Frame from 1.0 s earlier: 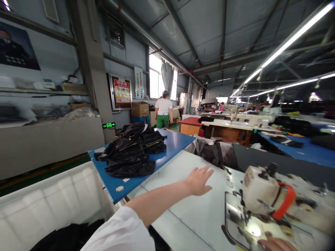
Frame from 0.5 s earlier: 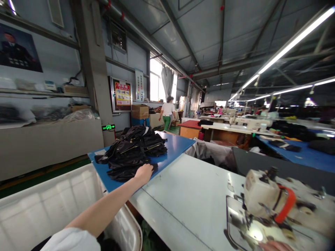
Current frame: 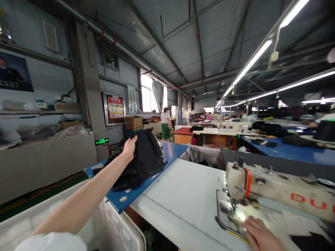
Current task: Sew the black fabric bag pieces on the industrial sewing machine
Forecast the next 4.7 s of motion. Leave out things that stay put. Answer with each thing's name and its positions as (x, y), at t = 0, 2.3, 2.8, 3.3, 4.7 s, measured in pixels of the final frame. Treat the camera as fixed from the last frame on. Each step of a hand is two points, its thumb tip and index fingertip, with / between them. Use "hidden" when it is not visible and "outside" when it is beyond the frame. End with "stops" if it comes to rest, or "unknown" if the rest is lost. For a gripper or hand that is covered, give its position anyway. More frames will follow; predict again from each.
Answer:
black fabric bag piece with zipper: (143, 156) outside outside outside (213, 232)
left hand: (138, 137)/(142, 138) outside outside/(235, 246) outside/(229, 233) (219, 221)/(222, 206)

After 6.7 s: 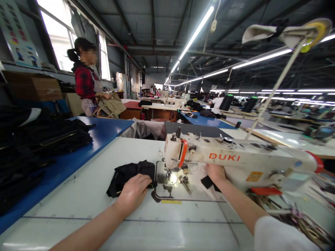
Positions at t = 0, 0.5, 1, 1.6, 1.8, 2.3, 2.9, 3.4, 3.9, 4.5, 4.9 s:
black fabric bag piece with zipper: (131, 176) (131, 176) (130, 176) (130, 177) (130, 177) (131, 176) (132, 174) (142, 173) (144, 173) stops
small white fabric label: hidden (202, 170) (191, 187) (177, 194) (175, 192) (160, 187) (165, 191) (167, 184) stops
left hand: (145, 185)/(153, 183) (145, 186)/(152, 184) (143, 186)/(151, 184) (144, 186)/(151, 183) (143, 186)/(151, 182) (144, 184)/(151, 180) (146, 182)/(152, 177) (159, 186)/(162, 183) (158, 186)/(163, 182) (161, 188)/(163, 185) (160, 190)/(163, 185)
right hand: (204, 164)/(204, 164) (204, 164)/(202, 164) (191, 188)/(189, 184) (180, 188)/(178, 184) (178, 186)/(176, 183) (164, 197)/(154, 197) (177, 201)/(169, 198) (170, 193)/(165, 196) (171, 192)/(167, 196) stops

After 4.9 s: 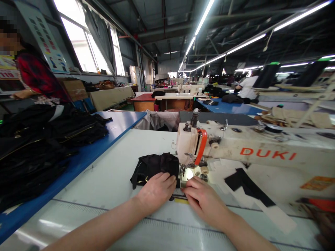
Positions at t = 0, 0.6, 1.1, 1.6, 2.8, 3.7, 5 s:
black fabric bag piece with zipper: (155, 169) (155, 170) (155, 170) (160, 166) (161, 165) (161, 164) (160, 159)
left hand: (172, 187)/(176, 183) (172, 191)/(176, 187) (172, 189)/(176, 186) (178, 183)/(182, 179) (179, 182)/(182, 178) (179, 181)/(182, 178) (178, 175)/(180, 173)
right hand: (188, 192)/(183, 197) (188, 191)/(182, 193) (186, 192)/(180, 193) (191, 186)/(188, 190) (191, 183)/(188, 185) (191, 184)/(189, 188) (194, 183)/(188, 184)

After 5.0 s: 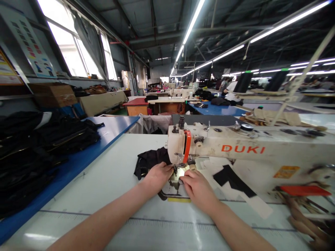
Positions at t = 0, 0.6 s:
black fabric bag piece with zipper: (153, 162) (115, 249)
left hand: (171, 176)/(173, 174) (133, 212)/(141, 199)
right hand: (185, 181)/(180, 183) (147, 215)/(145, 192)

